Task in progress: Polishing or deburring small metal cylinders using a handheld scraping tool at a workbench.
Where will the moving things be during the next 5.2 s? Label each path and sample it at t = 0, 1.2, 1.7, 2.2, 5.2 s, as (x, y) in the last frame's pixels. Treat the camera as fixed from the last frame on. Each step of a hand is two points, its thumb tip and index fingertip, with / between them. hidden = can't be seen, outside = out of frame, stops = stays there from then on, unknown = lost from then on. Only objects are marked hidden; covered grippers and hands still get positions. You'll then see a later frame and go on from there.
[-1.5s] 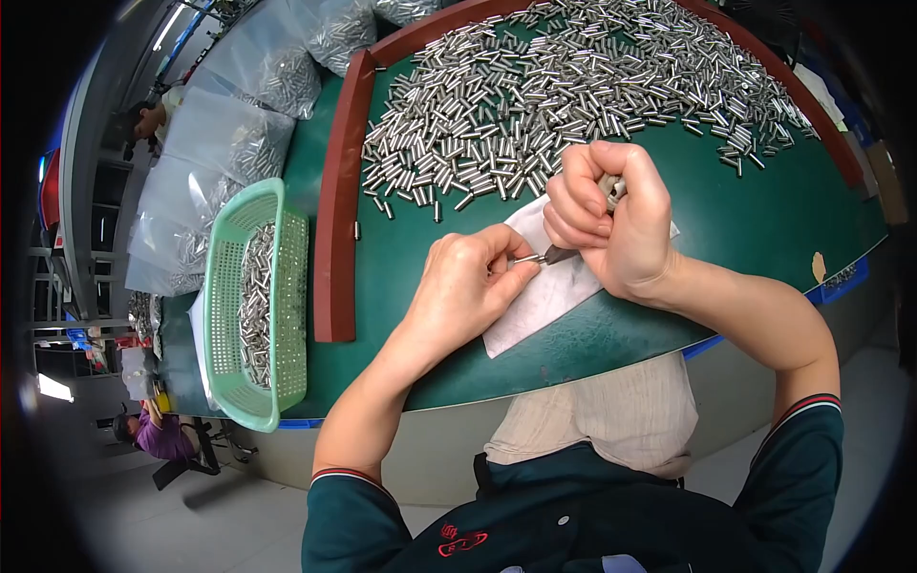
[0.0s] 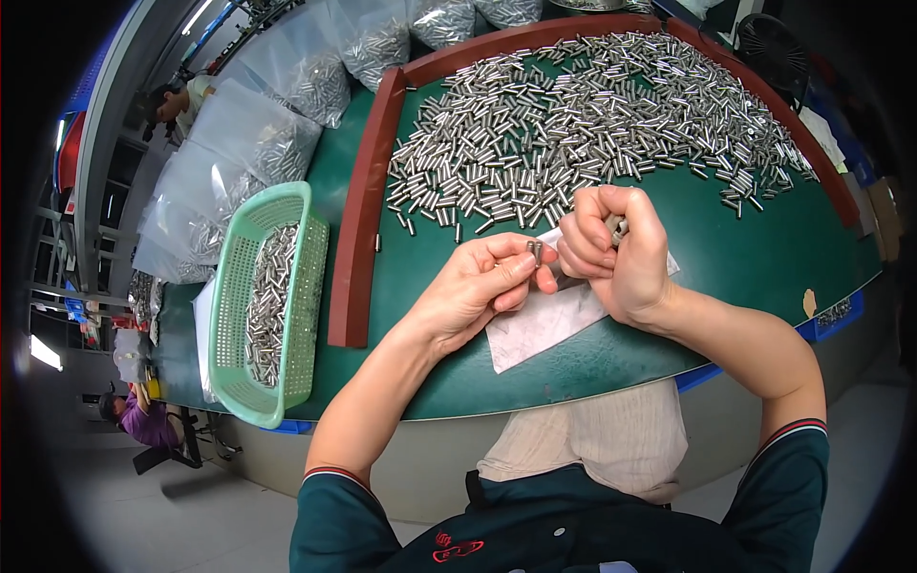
small steel cylinder: (537, 252) (519, 241) hidden hidden hidden
left hand: (528, 255)/(545, 259) (504, 236)/(537, 245) (428, 193)/(440, 234) (452, 236)/(437, 236) (500, 231)/(505, 234)

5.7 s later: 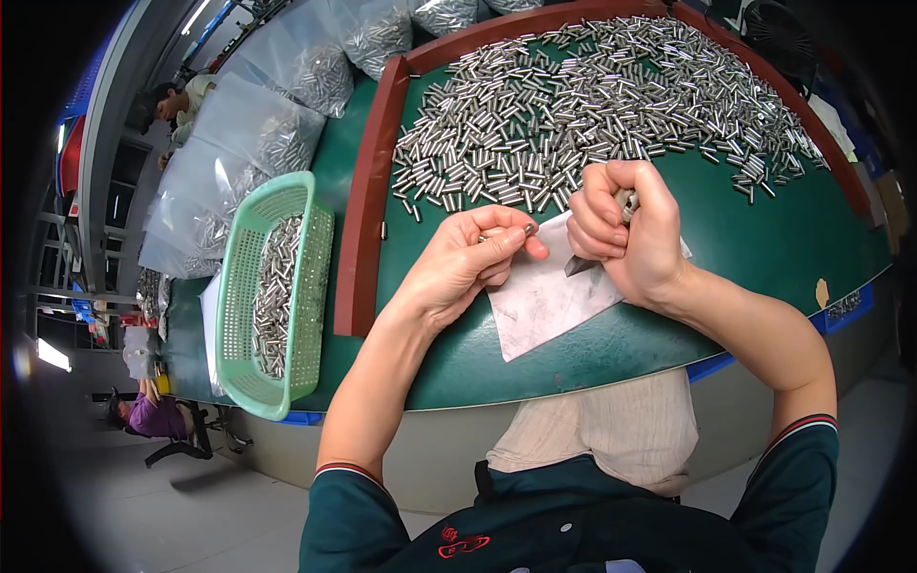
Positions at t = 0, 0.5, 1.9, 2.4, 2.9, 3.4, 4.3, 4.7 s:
metal scraping tool with wrapped handle: (629, 205) (629, 205) (633, 210) (630, 217) (616, 226) (629, 211) stops
small steel cylinder: (529, 229) (524, 229) (556, 272) (556, 272) (556, 269) (530, 230) hidden hidden
left hand: (520, 232)/(528, 228) (518, 222)/(532, 233) (543, 277)/(531, 277) (544, 278)/(533, 278) (544, 275)/(534, 273) (518, 226)/(535, 227) (486, 204)/(511, 215) (207, 233)/(211, 224)

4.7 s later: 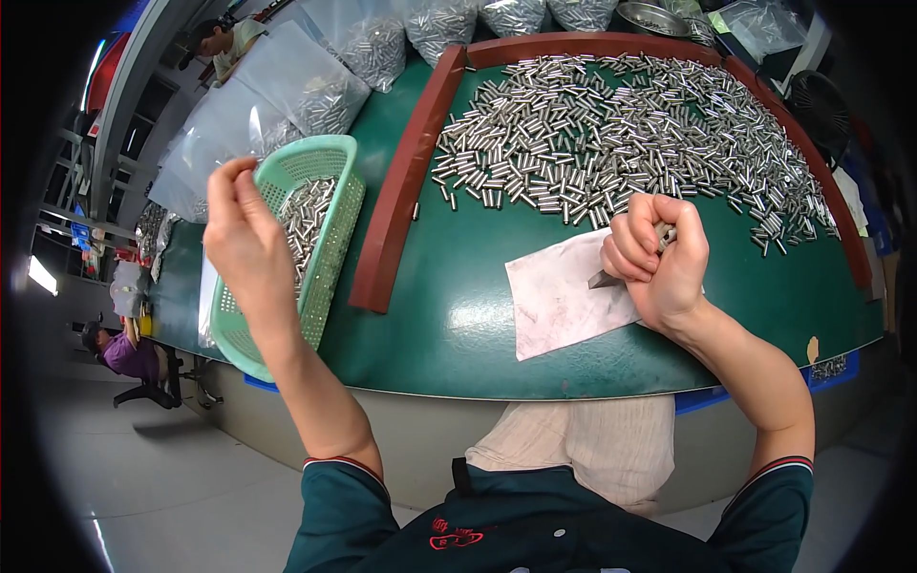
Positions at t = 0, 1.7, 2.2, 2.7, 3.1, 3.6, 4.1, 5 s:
small bunch of steel cylinders: hidden hidden hidden (476, 231) (502, 244) (537, 263) (574, 284) (571, 282)
left hand: (246, 173)/(250, 165) (437, 208)/(451, 187) (461, 211)/(465, 197) (471, 236)/(469, 218) (464, 222)/(467, 210) (469, 218)/(467, 211) (566, 292)/(567, 282) (560, 291)/(562, 281)

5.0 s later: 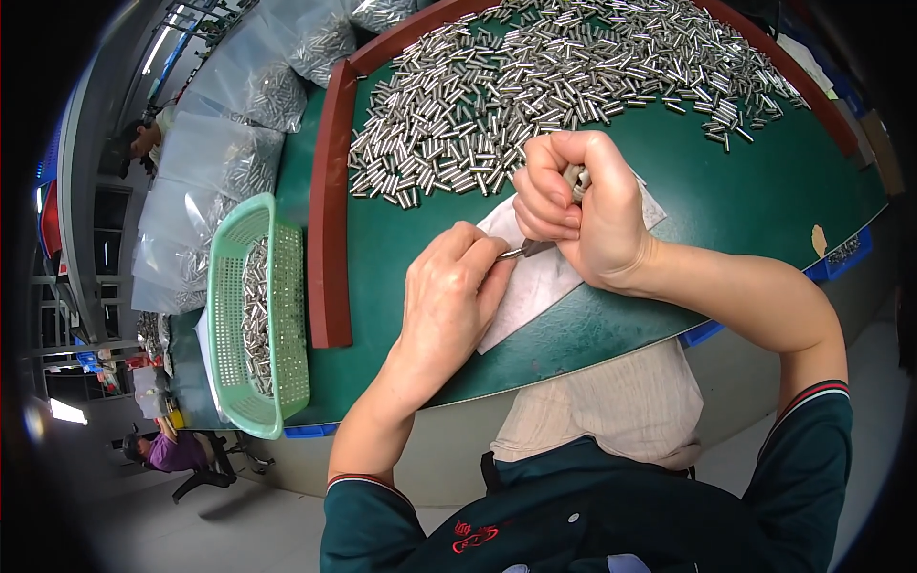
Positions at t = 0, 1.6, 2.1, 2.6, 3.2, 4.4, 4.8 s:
metal scraping tool with wrapped handle: hidden (578, 171) hidden hidden (560, 192) (568, 181) (583, 167)
left hand: (502, 267)/(499, 256) (504, 261)/(503, 247) (506, 261)/(503, 247) (506, 261)/(505, 247) (507, 261)/(504, 249) (493, 236)/(501, 220) (502, 237)/(499, 230)

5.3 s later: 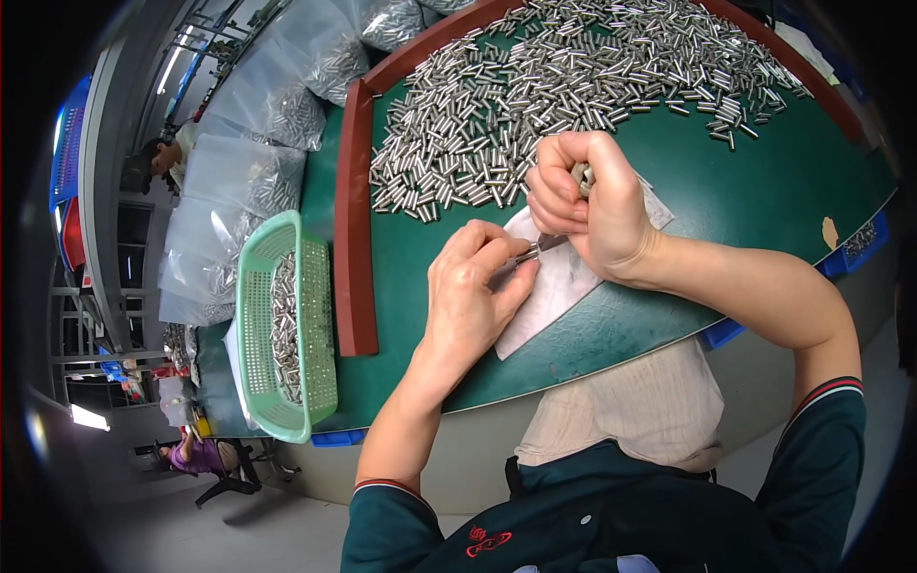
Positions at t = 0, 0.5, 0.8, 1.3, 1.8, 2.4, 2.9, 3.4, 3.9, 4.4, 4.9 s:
metal scraping tool with wrapped handle: (583, 178) (582, 177) (573, 187) (581, 172) (581, 163) (596, 151) (596, 149) (597, 149) (591, 151) stops
small bunch of steel cylinders: (526, 255) (530, 253) (531, 251) (531, 243) (514, 225) (492, 203) (466, 216) hidden hidden hidden hidden
left hand: (525, 267)/(518, 252) (527, 267)/(521, 255) (526, 267)/(520, 256) (523, 257)/(514, 256) (523, 235)/(516, 232) (470, 196)/(512, 199) (455, 193)/(477, 204) (472, 198)/(466, 196) (472, 212)/(475, 196) (476, 200)/(450, 222) (472, 214)/(460, 214)
right hand: (559, 144)/(573, 192) (558, 143)/(572, 192) (550, 145)/(569, 201) (554, 141)/(571, 187) (558, 132)/(575, 177) (569, 121)/(588, 168) (570, 122)/(589, 161) (569, 122)/(591, 164) (563, 123)/(586, 166) stops

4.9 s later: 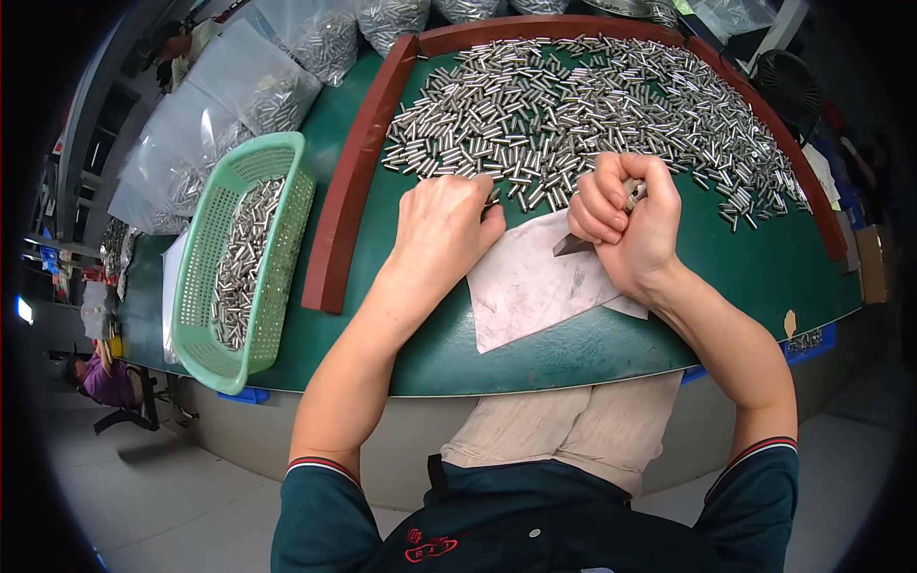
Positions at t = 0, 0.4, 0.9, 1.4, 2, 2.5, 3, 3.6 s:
metal scraping tool with wrapped handle: (633, 193) (632, 190) (639, 205) (631, 204) (630, 201) (612, 208) (625, 203) hidden
small steel cylinder: hidden (523, 214) (541, 248) (539, 250) (541, 251) (542, 247) (522, 212) hidden
left hand: (486, 204)/(474, 200) (515, 222)/(507, 216) (529, 252)/(523, 250) (526, 253)/(521, 250) (526, 253)/(520, 254) (528, 251)/(524, 248) (514, 210)/(527, 205) (454, 158)/(459, 187)
right hand: (619, 160)/(623, 200) (618, 160)/(620, 199) (627, 170)/(626, 214) (620, 166)/(622, 214) (618, 168)/(619, 213) (600, 168)/(603, 221) (611, 165)/(613, 211) unknown

